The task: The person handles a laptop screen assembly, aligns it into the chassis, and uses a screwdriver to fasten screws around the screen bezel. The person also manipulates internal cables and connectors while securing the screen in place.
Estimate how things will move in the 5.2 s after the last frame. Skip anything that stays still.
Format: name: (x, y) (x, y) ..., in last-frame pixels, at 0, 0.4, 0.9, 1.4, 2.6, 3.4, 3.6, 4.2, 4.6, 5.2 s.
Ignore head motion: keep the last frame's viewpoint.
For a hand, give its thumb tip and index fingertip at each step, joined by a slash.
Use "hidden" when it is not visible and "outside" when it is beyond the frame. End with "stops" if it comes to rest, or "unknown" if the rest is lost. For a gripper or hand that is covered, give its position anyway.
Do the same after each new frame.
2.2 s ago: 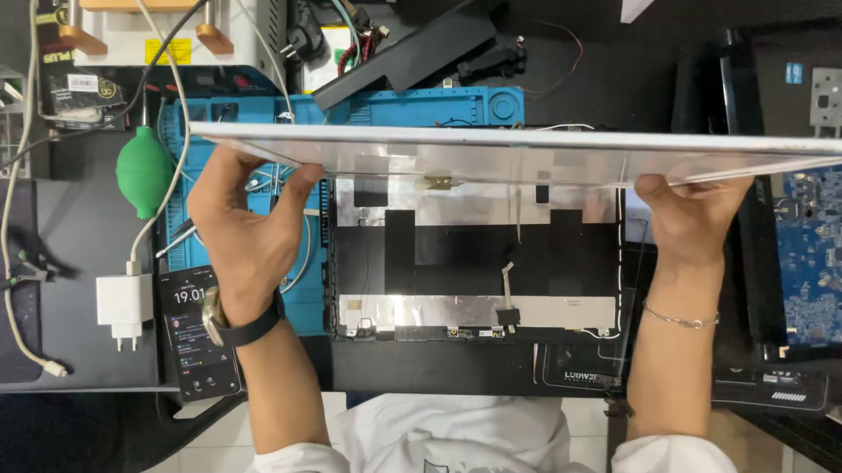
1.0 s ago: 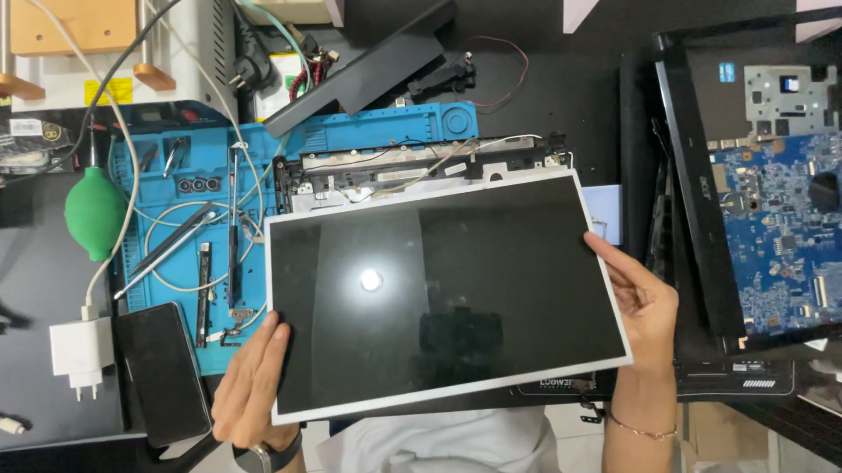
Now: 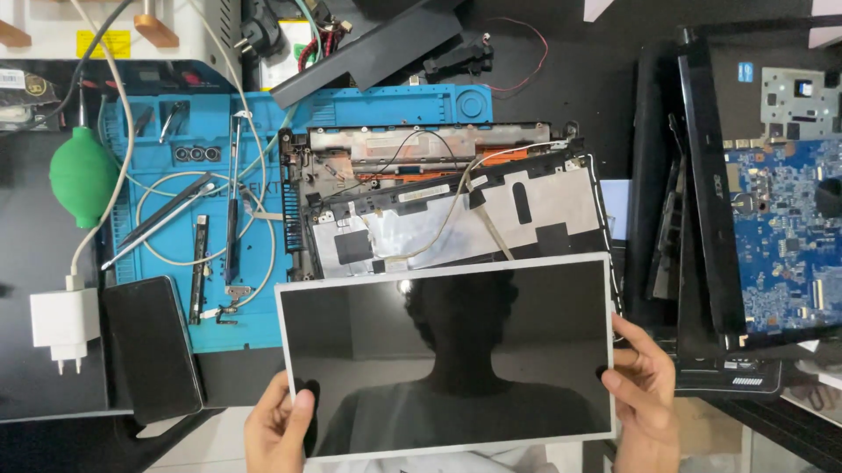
silver-edged LCD panel: (450, 357) (442, 355) (455, 255) (404, 178) (445, 320) (459, 274) (469, 264) (473, 266) (476, 266) (464, 268)
black laptop lid back cover: (454, 243) (454, 243) (483, 262) (512, 280) (516, 193) (462, 265) (462, 265) (468, 271) (472, 270) (460, 265)
left hand: (307, 394)/(312, 381) (280, 383)/(298, 363) (291, 344)/(316, 321) (264, 317)/(284, 306) (280, 365)/(301, 338) (329, 319)/(338, 315) (353, 307)/(334, 294) (358, 296)/(321, 268) (359, 290)/(326, 254) (308, 288)/(292, 260)
right hand: (607, 374)/(610, 318) (568, 297)/(566, 263) (519, 325)/(523, 309) (527, 294)/(526, 291) (488, 258)/(446, 209) (596, 255)/(603, 214) (609, 248)/(621, 209) (597, 272)/(617, 233) (595, 266)/(623, 238) (625, 241)/(615, 234)

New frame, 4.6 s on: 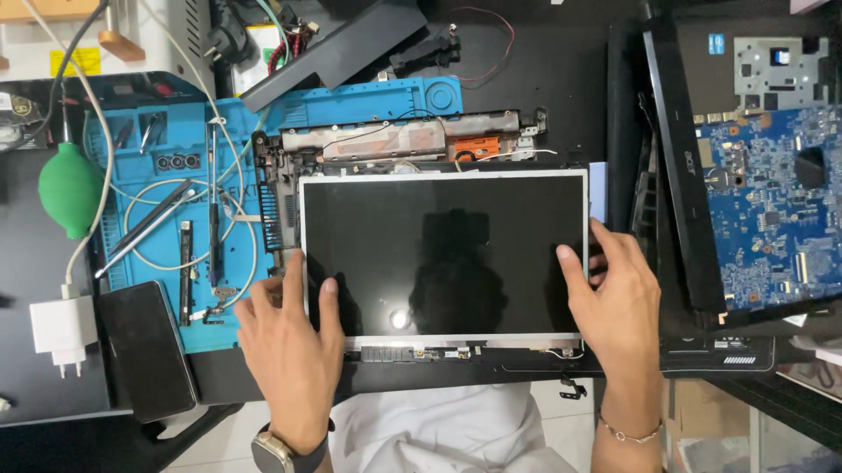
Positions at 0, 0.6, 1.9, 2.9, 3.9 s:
silver-edged LCD panel: (445, 256) (435, 259) (412, 190) (426, 185) (415, 196)
black laptop lid back cover: (445, 260) (435, 256) (412, 189) (429, 179) (418, 189)
left hand: (329, 286)/(295, 253) (279, 287)/(263, 260) (271, 188)/(258, 186) (271, 182)/(252, 185) (242, 158)/(239, 187)
right hand: (566, 249)/(593, 220) (598, 222)/(589, 216) (553, 161)/(549, 139) (570, 153)/(568, 136) (579, 165)/(586, 136)

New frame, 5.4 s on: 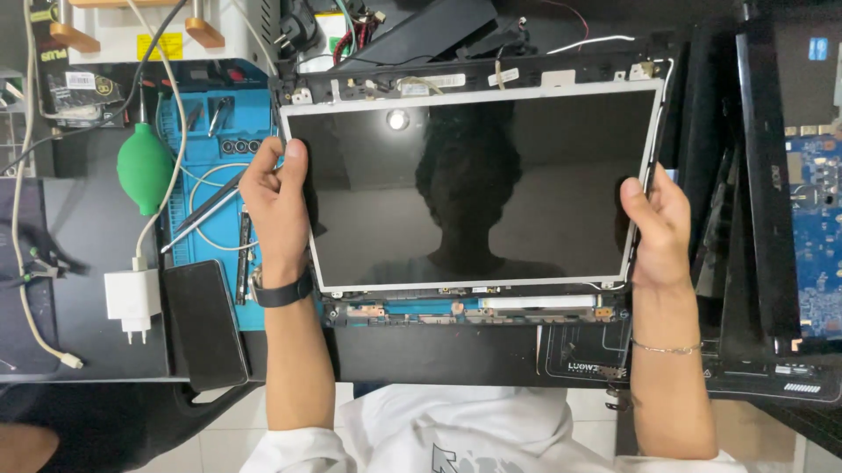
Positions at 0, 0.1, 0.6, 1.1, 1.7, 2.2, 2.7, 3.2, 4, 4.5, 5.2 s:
silver-edged LCD panel: (471, 191) (471, 187) (481, 171) (440, 170) (524, 115) (544, 205) (469, 281) (315, 168) (458, 164) (460, 169) (459, 177)
black laptop lid back cover: (471, 184) (471, 180) (481, 166) (443, 161) (517, 110) (539, 204) (466, 281) (321, 173) (457, 169) (459, 174) (459, 181)
left hand: (297, 145)/(300, 171) (297, 146)/(307, 161) (337, 161)/(342, 144) (286, 176)/(280, 158) (329, 216)/(308, 196) (300, 239)/(196, 97) (433, 214)/(442, 144) (193, 138)/(195, 109) (333, 174)/(330, 169) (341, 171)/(334, 169) (341, 178)/(332, 179)
right hand: (626, 184)/(616, 153) (630, 178)/(619, 153) (662, 177)/(623, 164) (639, 214)/(627, 169) (689, 200)/(673, 156) (689, 203)/(712, 129) (550, 257)/(550, 228) (720, 161)/(583, 128) (605, 213)/(594, 179) (615, 225)/(599, 189) (603, 234)/(607, 199)

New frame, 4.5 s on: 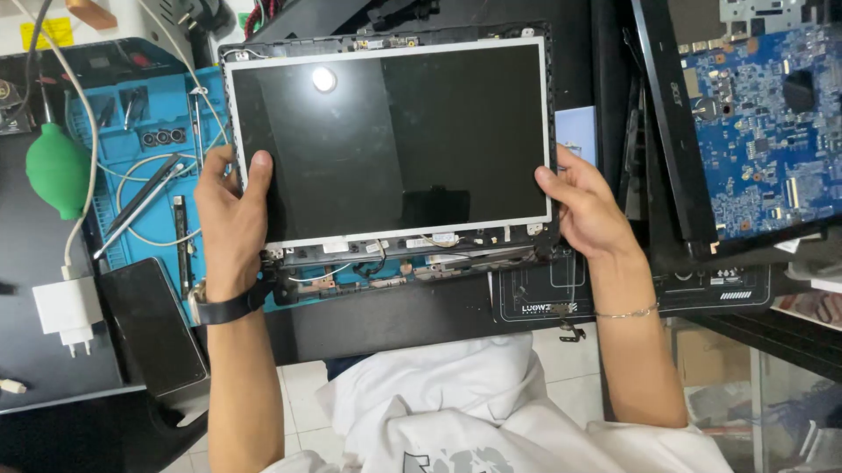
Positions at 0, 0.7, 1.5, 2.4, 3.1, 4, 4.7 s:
thin white antenna wire: (322, 276) (322, 276) (322, 276) (322, 276) (322, 276) (332, 272) (339, 309)
black display cable: (371, 264) (371, 264) (371, 264) (371, 264) (371, 264) (363, 271) (390, 242)
left hand: (263, 155)/(257, 156) (266, 163)/(259, 167) (253, 159)/(230, 168) (263, 162)/(241, 166) (346, 386)/(343, 349) (301, 292)/(291, 264) (307, 327)/(300, 303)
right hand: (540, 171)/(523, 140) (531, 182)/(531, 148) (479, 239)/(491, 194) (472, 307)/(471, 284) (468, 249)/(469, 236) (385, 272)/(374, 260) (407, 247)/(404, 235)

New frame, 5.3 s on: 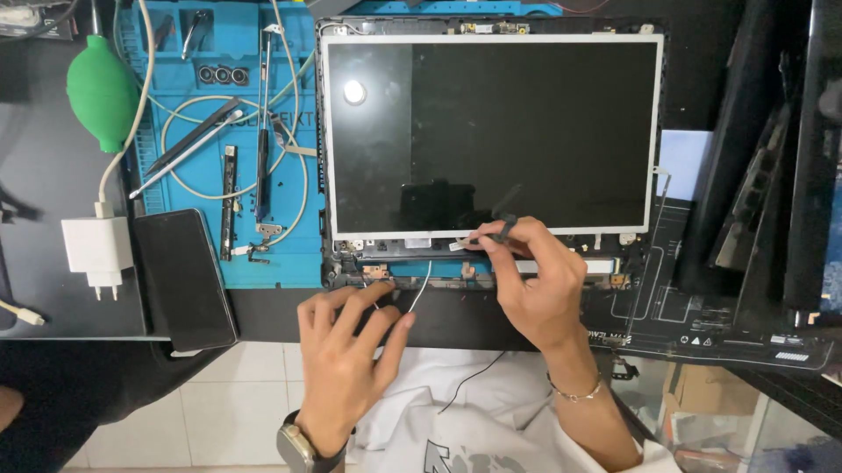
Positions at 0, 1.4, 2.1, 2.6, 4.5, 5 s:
silver-edged LCD panel: (489, 137) (484, 132) (499, 109) (495, 90) (487, 142) (496, 153)
black laptop lid back cover: (489, 141) (484, 138) (498, 118) (495, 102) (485, 152) (495, 160)
thin white antenna wire: (414, 302) (410, 326) (424, 290) (417, 259) (387, 318) (365, 291)
black display cable: (495, 231) (402, 230) (402, 230) (402, 230) (402, 230) (377, 244)
left hand: (406, 320)/(395, 315) (374, 355)/(344, 373) (472, 331)/(475, 294) (476, 272)/(458, 270) (321, 362)/(342, 362) (366, 250)/(385, 259)
right hand: (490, 235)/(493, 234) (476, 246)/(453, 217) (481, 222)/(456, 184) (482, 176)/(453, 138) (458, 255)/(442, 220) (465, 289)/(460, 246)

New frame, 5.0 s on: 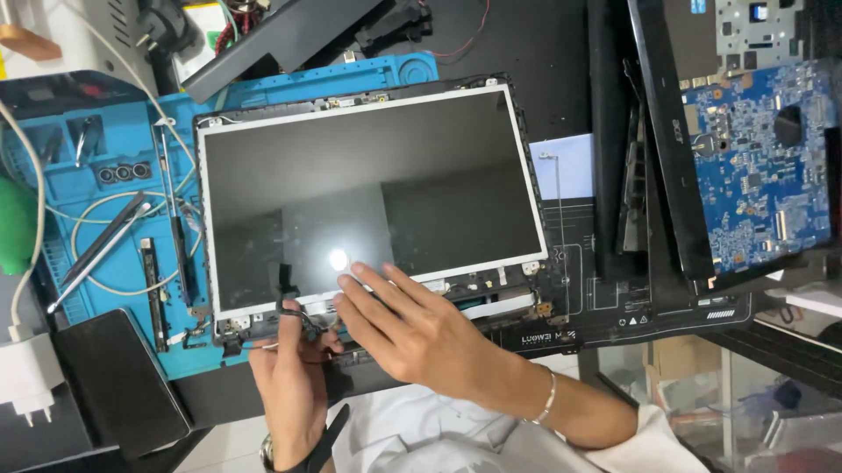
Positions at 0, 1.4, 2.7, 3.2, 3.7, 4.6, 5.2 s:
silver-edged LCD panel: (368, 200) (396, 184) (375, 160) (371, 162) (365, 174) (358, 180) (364, 189)
black laptop lid back cover: (368, 206) (396, 187) (376, 162) (372, 165) (365, 178) (358, 184) (365, 193)
thin white antenna wire: (303, 347) (404, 348) stops
left hand: (286, 310)/(310, 313) (205, 266)/(201, 246) (203, 194)/(202, 193) (207, 193)/(196, 189) (218, 199)/(204, 202) (231, 228)/(204, 218) (185, 270)/(165, 250)
right hand: (368, 330)/(350, 294) (531, 214)/(537, 195) (523, 189)/(527, 150) (513, 190)/(518, 155) (505, 189)/(510, 152) (496, 203)/(518, 169) (514, 214)/(531, 177)

